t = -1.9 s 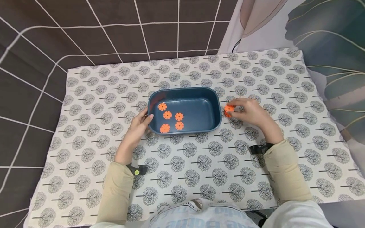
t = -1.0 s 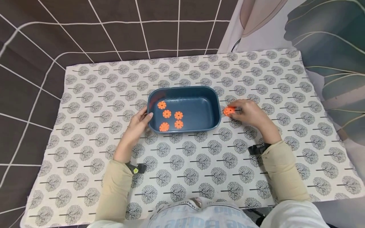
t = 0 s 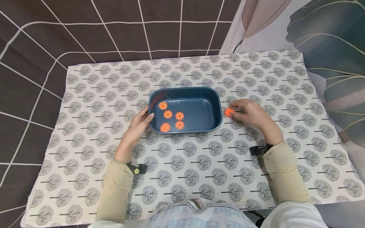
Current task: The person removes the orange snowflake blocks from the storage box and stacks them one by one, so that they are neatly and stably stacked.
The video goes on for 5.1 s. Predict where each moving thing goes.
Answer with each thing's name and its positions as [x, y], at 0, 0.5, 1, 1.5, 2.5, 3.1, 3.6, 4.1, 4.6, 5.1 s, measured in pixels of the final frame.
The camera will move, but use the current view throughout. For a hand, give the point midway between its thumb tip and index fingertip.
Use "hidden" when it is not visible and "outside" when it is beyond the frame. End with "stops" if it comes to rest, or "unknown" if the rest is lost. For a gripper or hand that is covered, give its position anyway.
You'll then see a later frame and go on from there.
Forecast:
orange snowflake block: [180, 125] [180, 125] [180, 125] [180, 125] [180, 125] [180, 125] [180, 125] [180, 125] [184, 120] [191, 117]
right hand: [233, 110] [230, 102] [209, 104] [186, 114] [179, 126] [180, 127] [181, 126] [180, 128] [183, 122] [191, 119]

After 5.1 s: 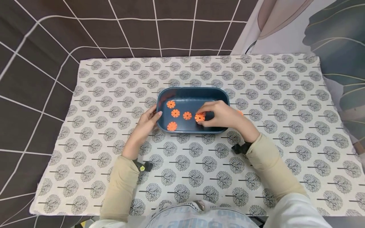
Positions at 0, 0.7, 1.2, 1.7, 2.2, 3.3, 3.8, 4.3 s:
orange snowflake block: [200, 117] [227, 111] [240, 110] [241, 113] [240, 114] stops
right hand: [200, 120] [228, 112] [241, 112] [242, 114] [242, 114] [244, 111] [231, 103] [202, 108]

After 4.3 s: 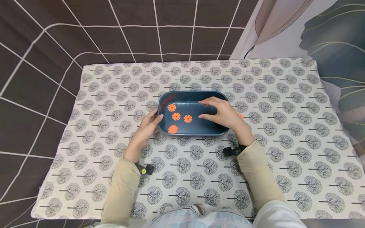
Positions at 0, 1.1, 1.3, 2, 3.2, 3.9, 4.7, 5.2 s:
orange snowflake block: [188, 118] [188, 118] [187, 118] [188, 118] [187, 115] [212, 112] [240, 112] [240, 115]
right hand: [202, 110] [188, 118] [187, 118] [187, 119] [187, 116] [214, 114] [241, 113] [242, 116]

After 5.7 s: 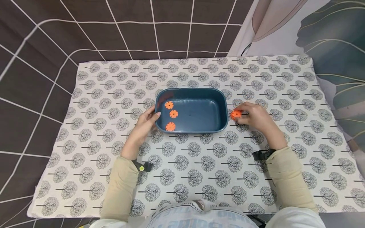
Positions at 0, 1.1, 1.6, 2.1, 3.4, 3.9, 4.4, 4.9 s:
right hand: [239, 115] [238, 116] [236, 109] [214, 108] [173, 123] [168, 126] stops

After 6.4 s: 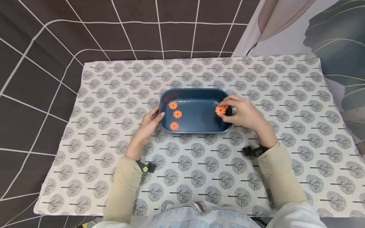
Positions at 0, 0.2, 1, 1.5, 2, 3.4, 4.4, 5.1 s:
orange snowflake block: [221, 110] [229, 108] [244, 114] [241, 115] stops
right hand: [223, 112] [231, 111] [247, 116] [245, 116] [244, 116] [238, 107] [197, 108] [177, 119]

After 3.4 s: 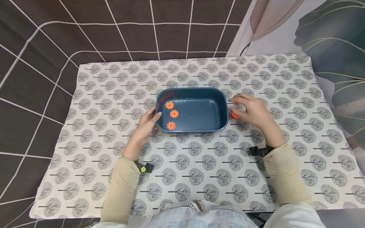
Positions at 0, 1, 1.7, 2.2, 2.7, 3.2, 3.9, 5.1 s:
right hand: [233, 105] [193, 107] [174, 119] [171, 125] stops

